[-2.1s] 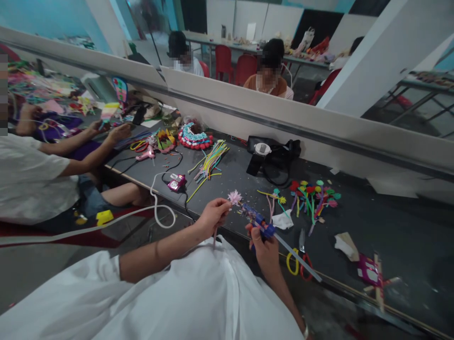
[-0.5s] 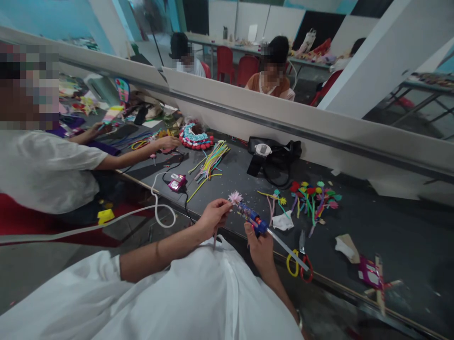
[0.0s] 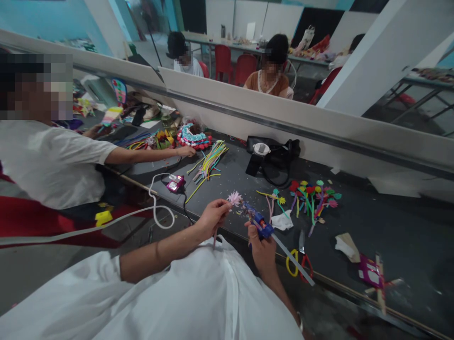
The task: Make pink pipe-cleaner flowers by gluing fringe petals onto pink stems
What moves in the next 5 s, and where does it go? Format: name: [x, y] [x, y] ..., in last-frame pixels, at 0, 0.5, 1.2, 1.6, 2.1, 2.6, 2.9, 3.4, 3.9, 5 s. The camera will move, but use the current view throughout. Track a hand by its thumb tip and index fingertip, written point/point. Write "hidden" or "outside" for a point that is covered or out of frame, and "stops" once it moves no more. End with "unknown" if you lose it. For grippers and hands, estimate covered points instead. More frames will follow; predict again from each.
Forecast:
pink pipe-cleaner flower: [233, 201] [234, 198] [236, 191] [241, 193] [240, 197] [242, 199] [243, 200] [245, 200] [246, 198] [269, 217]
left hand: [235, 205]/[229, 207] [235, 202]/[229, 204] [239, 196]/[232, 199] [243, 198]/[236, 202] [242, 201]/[235, 205] [243, 203]/[237, 208] [244, 205]/[238, 209] [246, 205]/[240, 209] [245, 203]/[242, 206] [244, 212]/[236, 226]
right hand: [250, 227]/[247, 226] [257, 225]/[261, 224] [252, 214]/[252, 210] [240, 207]/[238, 206] [253, 205]/[251, 206] [250, 204]/[248, 205] [250, 204]/[248, 206] [253, 205]/[251, 208] [258, 206]/[258, 203] [265, 228]/[260, 229]

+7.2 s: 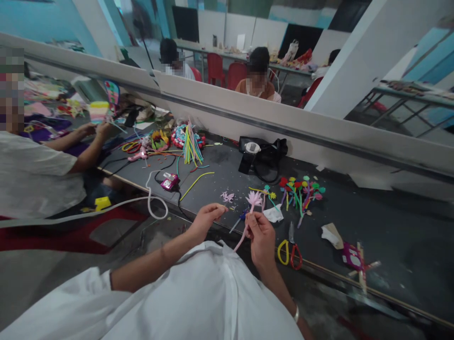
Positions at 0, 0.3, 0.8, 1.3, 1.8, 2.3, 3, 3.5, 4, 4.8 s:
pink pipe-cleaner flower: [252, 208] [244, 209] [249, 210] [255, 207] [250, 207] [248, 209] [250, 202] [247, 202] [253, 199] [249, 206]
left hand: [227, 209]/[228, 212] [244, 214]/[247, 216] unknown
right hand: [251, 216]/[247, 219] [243, 218]/[240, 221] [248, 217]/[244, 220] [253, 214]/[250, 219] [248, 215]/[245, 219] [247, 218]/[244, 220] [250, 210]/[246, 214] [247, 211]/[244, 217] [252, 206]/[248, 211] [252, 213]/[248, 218]

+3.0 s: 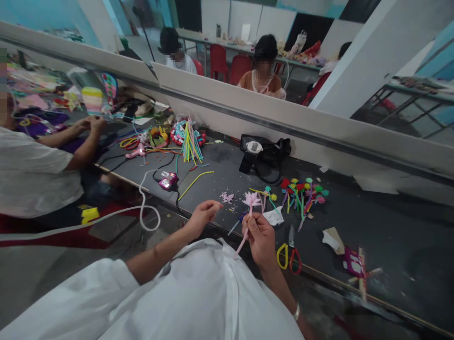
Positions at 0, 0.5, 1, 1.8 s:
left hand: [221, 205]/[221, 208] [249, 213]/[249, 214] [246, 207]/[244, 210] [254, 211]/[248, 217]

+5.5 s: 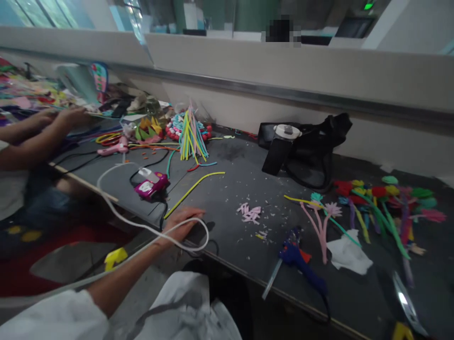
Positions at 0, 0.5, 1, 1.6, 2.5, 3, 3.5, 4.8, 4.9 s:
left hand: [204, 216]/[206, 215] [202, 247]/[210, 253] [201, 321]/[213, 305] [195, 305]/[224, 298] outside [238, 217]/[240, 211] [238, 219]/[239, 221] [235, 216]/[239, 211] [234, 216]/[238, 210]

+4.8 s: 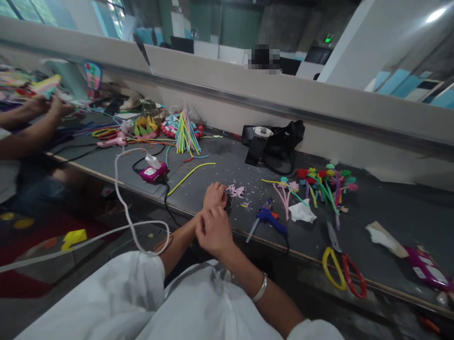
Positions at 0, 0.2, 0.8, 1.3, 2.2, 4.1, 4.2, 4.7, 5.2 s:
pink pipe-cleaner flower: [289, 195] [289, 195] [289, 195] [289, 195] hidden [290, 192] [289, 190] [301, 183] [300, 181]
pink pipe-cleaner flower: [284, 194] [284, 194] [284, 194] [284, 194] hidden [285, 190] [284, 188] [296, 185] [292, 183]
pink pipe-cleaner stem: [279, 195] [279, 195] [279, 195] [279, 195] [278, 190] [211, 212] [211, 205] [211, 209] [211, 211]
left hand: [224, 193]/[227, 190] [223, 193]/[226, 189] [224, 196]/[227, 193] [227, 194]/[228, 188] [219, 198]/[222, 195] [213, 184]/[214, 189] [212, 181]/[212, 186] [215, 184]/[215, 188] [216, 185]/[216, 188]
right hand: [202, 222]/[202, 218] [207, 229]/[204, 217] [214, 237]/[206, 221] [188, 240]/[187, 223] [283, 193]/[282, 195] [284, 200]/[285, 201] [283, 199]/[287, 201] [307, 187]/[302, 192] unknown

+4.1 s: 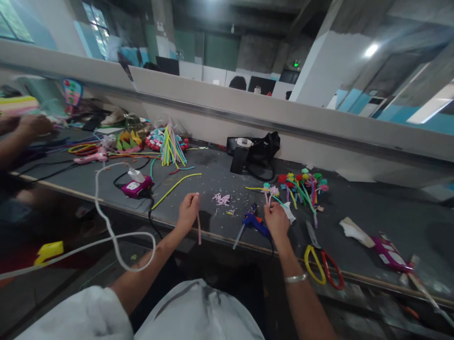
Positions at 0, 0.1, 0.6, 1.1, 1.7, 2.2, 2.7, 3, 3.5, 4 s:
pink pipe-cleaner flower: [271, 197] [271, 196] [280, 188] [278, 186] [275, 183] [324, 191] [306, 211] [296, 214] stops
pink pipe-cleaner flower: [267, 195] [266, 194] [276, 190] [272, 188] [267, 186] [310, 187] [297, 208] [289, 221] stops
pink pipe-cleaner stem: [199, 223] [198, 216] [199, 219] [199, 221] [199, 221] [199, 221] [199, 220] [202, 235] [187, 263] [180, 287]
yellow pipe-cleaner flower: [257, 189] [257, 189] [265, 189] [263, 194] [261, 199] [280, 207] stops
mint green pipe-cleaner flower: [281, 203] [281, 203] [278, 199] [273, 198] [266, 197] [273, 211] stops
left hand: [199, 194]/[201, 199] [198, 192]/[199, 197] [201, 194]/[202, 198] [202, 196]/[203, 199] [203, 195]/[203, 199] [203, 196]/[203, 199] [201, 195]/[201, 199] [204, 204]/[205, 207] [209, 224]/[212, 228] [213, 230]/[217, 237]
right hand: [267, 205]/[269, 206] [267, 205]/[271, 206] [286, 191]/[283, 196] unknown

